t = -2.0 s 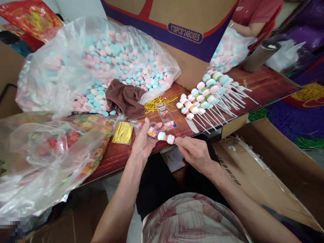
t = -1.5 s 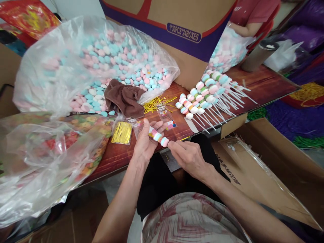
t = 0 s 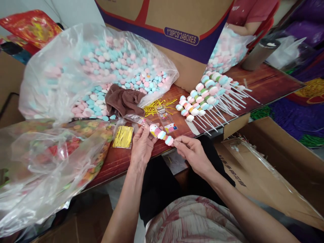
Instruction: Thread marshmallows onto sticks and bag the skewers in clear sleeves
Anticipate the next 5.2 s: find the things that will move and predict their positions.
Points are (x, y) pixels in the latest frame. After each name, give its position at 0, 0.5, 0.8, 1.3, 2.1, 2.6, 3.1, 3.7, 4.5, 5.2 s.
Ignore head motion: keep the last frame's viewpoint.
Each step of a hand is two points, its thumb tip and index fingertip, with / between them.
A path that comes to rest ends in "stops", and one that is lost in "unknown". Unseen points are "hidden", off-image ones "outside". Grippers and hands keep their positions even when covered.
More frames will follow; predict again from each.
pink and blue marshmallow skewer: (162, 135) (161, 134) (160, 133) (159, 135) (158, 134) (160, 131) (159, 137) (156, 134) (153, 134) (160, 129)
clear printed plastic sleeve: (143, 123) (144, 117) (143, 119) (142, 122) (145, 121) (147, 117) (145, 126) (144, 123) (143, 127) (151, 121)
left hand: (149, 124)/(151, 125) (155, 126)/(156, 125) (158, 128)/(159, 127) (153, 125)/(159, 126) (166, 128)/(168, 132) (148, 117)/(162, 120) (152, 118)/(160, 125) (159, 123)/(164, 126) (149, 117)/(152, 121) (154, 125)/(153, 127)
right hand: (174, 142)/(173, 148) (173, 144)/(170, 148) (171, 144)/(169, 150) (169, 143)/(172, 150) (172, 144)/(168, 149) (169, 142)/(168, 148) (172, 142)/(173, 149) (167, 142)/(167, 150) (165, 141)/(165, 146) (168, 135)/(163, 130)

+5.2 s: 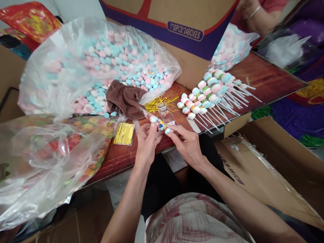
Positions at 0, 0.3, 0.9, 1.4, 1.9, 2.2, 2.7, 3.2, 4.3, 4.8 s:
pink and blue marshmallow skewer: (161, 126) (162, 125) (161, 125) (162, 121) (155, 130) (154, 130) (151, 129) (150, 131) (154, 130) (154, 129)
clear printed plastic sleeve: (153, 118) (154, 118) (152, 120) (156, 115) (146, 124) (146, 124) (143, 125) (143, 127) (149, 127) (149, 126)
left hand: (156, 122)/(155, 123) (161, 131)/(159, 129) (163, 134)/(168, 137) (158, 131)/(159, 133) (148, 119)/(156, 122) (153, 120)/(159, 123) (143, 117)/(150, 120) (144, 121)/(151, 123) (162, 125)/(162, 128) (161, 124)/(161, 127)
right hand: (169, 132)/(165, 127) (170, 133)/(165, 126) (171, 132)/(167, 128) (171, 130)/(168, 125) (167, 137)/(163, 134) (168, 140)/(160, 135) (164, 139)/(160, 129) (165, 144)/(155, 135) (166, 135)/(162, 137) (163, 135)/(163, 133)

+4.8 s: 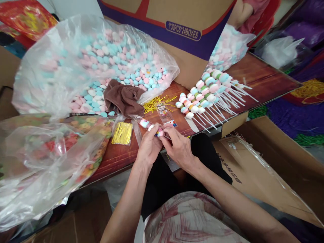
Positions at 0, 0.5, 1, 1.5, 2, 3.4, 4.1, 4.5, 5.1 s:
pink and blue marshmallow skewer: (152, 128) (153, 129) (151, 127) (149, 119) (148, 121) (145, 117) (134, 120) (137, 120) (138, 116)
clear printed plastic sleeve: (148, 126) (149, 127) (147, 126) (148, 118) (147, 119) (145, 116) (134, 118) (137, 119) (138, 115)
left hand: (160, 123)/(160, 126) (161, 127)/(162, 127) (158, 126)/(162, 127) (166, 124)/(174, 129) (151, 117)/(157, 120) (161, 127)/(164, 129) (139, 131)/(142, 129) (141, 130)/(145, 129) (140, 126)/(141, 130)
right hand: (162, 135)/(162, 132) (164, 133)/(162, 132) (160, 133)/(161, 131) (164, 132)/(159, 134) (166, 143)/(164, 151) (161, 140)/(163, 150) (147, 141)/(148, 150) (173, 110)/(169, 111) (171, 111)/(169, 112)

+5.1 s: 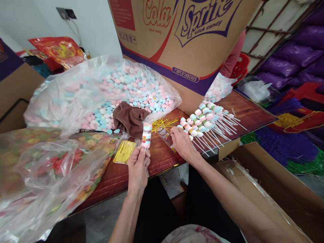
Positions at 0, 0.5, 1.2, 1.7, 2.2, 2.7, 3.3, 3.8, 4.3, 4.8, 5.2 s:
pink and blue marshmallow skewer: (146, 136) (137, 138) (141, 135) (147, 133) (155, 134) (163, 138) (159, 137) (158, 142) (173, 142) (264, 154) hidden
clear printed plastic sleeve: (146, 135) (137, 137) (141, 134) (147, 132) (156, 132) (163, 137) (159, 135) (158, 141) (172, 140) (263, 156) hidden
clear printed plastic sleeve: (166, 137) hidden hidden (179, 143) (179, 143) (179, 143) (179, 143) (179, 143) (179, 143) (178, 139) (176, 148)
gold twist tie: hidden hidden (157, 121) (148, 144) (154, 148) (159, 153) (157, 150) (165, 157) (182, 158) hidden hidden
left hand: (148, 146)/(147, 150) (139, 150)/(134, 152) (144, 146)/(141, 148) (149, 145)/(147, 146) (153, 146)/(152, 150) (159, 148)/(156, 149) (160, 151)/(157, 150) (153, 146)/(165, 148) (186, 158)/(186, 159) (180, 142)/(181, 145) (174, 149)/(171, 151)
right hand: (175, 133)/(172, 133) (157, 129)/(152, 129) (159, 123)/(155, 116) (152, 142)/(154, 143) (155, 147)/(156, 150) (162, 151)/(164, 154) (167, 155)/(158, 153) (170, 153)/(168, 158) (186, 167)/(183, 175) (239, 157)/(231, 154) (181, 146)/(182, 147)

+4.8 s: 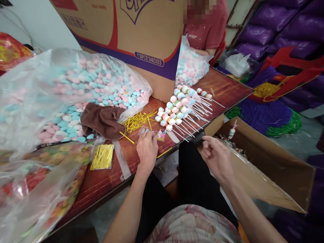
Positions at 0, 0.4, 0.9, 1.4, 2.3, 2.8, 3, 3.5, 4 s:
clear printed plastic sleeve: (153, 134) (148, 145) (137, 147) (133, 150) (126, 142) (125, 145) (126, 146) (123, 144) (121, 143)
pink, white and orange marshmallow skewer: (166, 117) (166, 117) (166, 117) (166, 117) (154, 136) (153, 147) (150, 147) (145, 147) (141, 149)
left hand: (157, 136)/(158, 139) (148, 146)/(146, 148) (140, 147)/(136, 145) (134, 146)/(132, 150) (118, 142)/(121, 143) (123, 139)/(125, 141) (126, 141)/(127, 143) (122, 141)/(128, 141) (129, 141)/(133, 140)
right hand: (211, 139)/(205, 138) (153, 141)/(156, 142) (147, 144)/(152, 152) (150, 143)/(159, 155) (171, 143)/(169, 146) (172, 149)/(168, 151) (168, 150)/(165, 154) (163, 152)/(159, 155) (157, 157)/(154, 162)

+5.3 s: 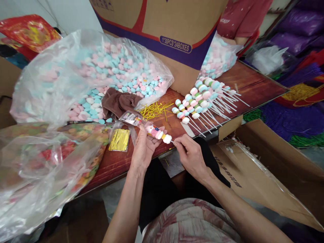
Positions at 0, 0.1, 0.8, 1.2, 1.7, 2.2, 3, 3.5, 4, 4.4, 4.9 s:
clear printed plastic sleeve: (138, 122) (138, 122) (142, 122) (141, 122) (136, 129) (140, 132) (141, 135) (141, 136) (141, 135) stops
pink, white and orange marshmallow skewer: (158, 134) (158, 134) (156, 136) (157, 133) (154, 138) stops
left hand: (143, 124)/(154, 125) (144, 123)/(154, 126) (150, 125)/(155, 126) (156, 127)/(164, 129) (143, 116)/(145, 125) (147, 120)/(151, 128) (152, 124)/(157, 129) (148, 124)/(156, 129) (148, 124)/(152, 127) (141, 124)/(150, 125) (157, 126)/(160, 129)
right hand: (177, 141)/(174, 148) (177, 141)/(174, 147) (167, 146)/(167, 151) (170, 141)/(171, 149) (173, 143)/(172, 151) (168, 147)/(169, 152) (161, 144)/(163, 139) (160, 146)/(157, 142) (160, 145)/(155, 138) (160, 148)/(155, 140) (160, 144)/(156, 139)

